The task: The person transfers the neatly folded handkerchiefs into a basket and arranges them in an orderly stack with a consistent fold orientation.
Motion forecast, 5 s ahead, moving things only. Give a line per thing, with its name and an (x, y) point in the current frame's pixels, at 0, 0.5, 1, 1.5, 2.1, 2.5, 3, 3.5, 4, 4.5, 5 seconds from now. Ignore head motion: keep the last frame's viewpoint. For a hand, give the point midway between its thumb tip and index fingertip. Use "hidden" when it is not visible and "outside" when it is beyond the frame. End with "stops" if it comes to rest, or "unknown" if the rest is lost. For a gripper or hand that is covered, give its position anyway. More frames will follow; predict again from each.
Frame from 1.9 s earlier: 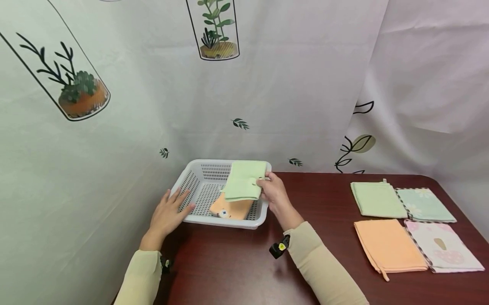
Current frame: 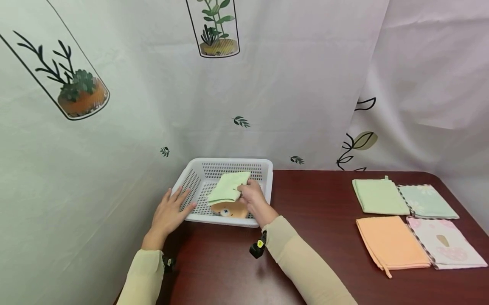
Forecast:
light green folded handkerchief with cartoon face: (228, 187) (228, 193) (228, 196) (232, 200) stops
right hand: (234, 186) (231, 190) (235, 190) (250, 176) (265, 176) (271, 177) (276, 177) (281, 178) (289, 179) (297, 178) (302, 179)

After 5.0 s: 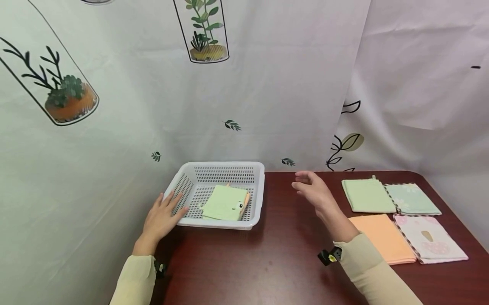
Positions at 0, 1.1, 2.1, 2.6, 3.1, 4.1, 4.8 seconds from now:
right hand: (292, 180) (305, 181) (319, 186) (329, 194) (339, 198) (361, 204) (383, 208)

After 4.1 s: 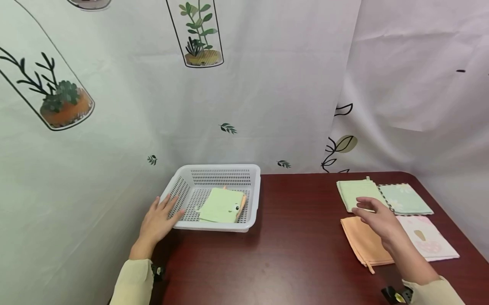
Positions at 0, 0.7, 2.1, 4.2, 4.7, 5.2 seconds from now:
right hand: (355, 205) (376, 208) (394, 217) (380, 225) (379, 228) (377, 230)

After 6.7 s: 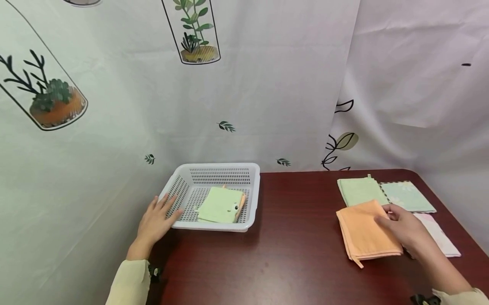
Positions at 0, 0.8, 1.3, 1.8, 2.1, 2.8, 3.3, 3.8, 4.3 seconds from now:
plain orange folded handkerchief with loop: (368, 230) (362, 228) (358, 226) (352, 225) (348, 225) (342, 224) (336, 223) (331, 222) (324, 220)
right hand: (378, 216) (371, 214) (368, 213) (364, 213) (358, 212) (351, 211) (345, 209) (339, 208) (334, 206)

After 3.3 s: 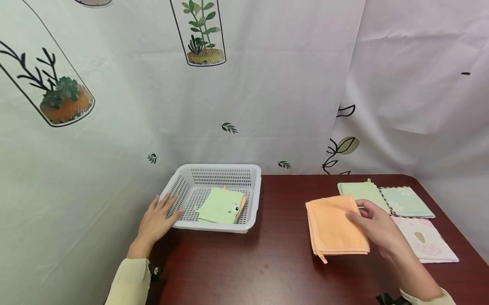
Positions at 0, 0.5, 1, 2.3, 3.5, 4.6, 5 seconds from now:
plain orange folded handkerchief with loop: (336, 225) (331, 223) (325, 221) (310, 218) (298, 214) (279, 207) (276, 204)
right hand: (345, 211) (340, 210) (334, 208) (319, 205) (307, 201) (289, 195) (285, 192)

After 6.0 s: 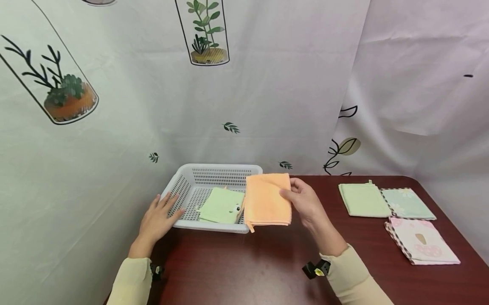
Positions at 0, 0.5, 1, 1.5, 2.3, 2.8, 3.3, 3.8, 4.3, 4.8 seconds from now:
plain orange folded handkerchief with loop: (268, 199) (262, 197) (256, 195) (252, 193) (242, 192) (233, 191) (226, 190) (221, 192) (219, 195) (217, 199)
right hand: (279, 189) (272, 187) (266, 185) (261, 183) (249, 183) (241, 183) (234, 184) (228, 186) (226, 189) (223, 192)

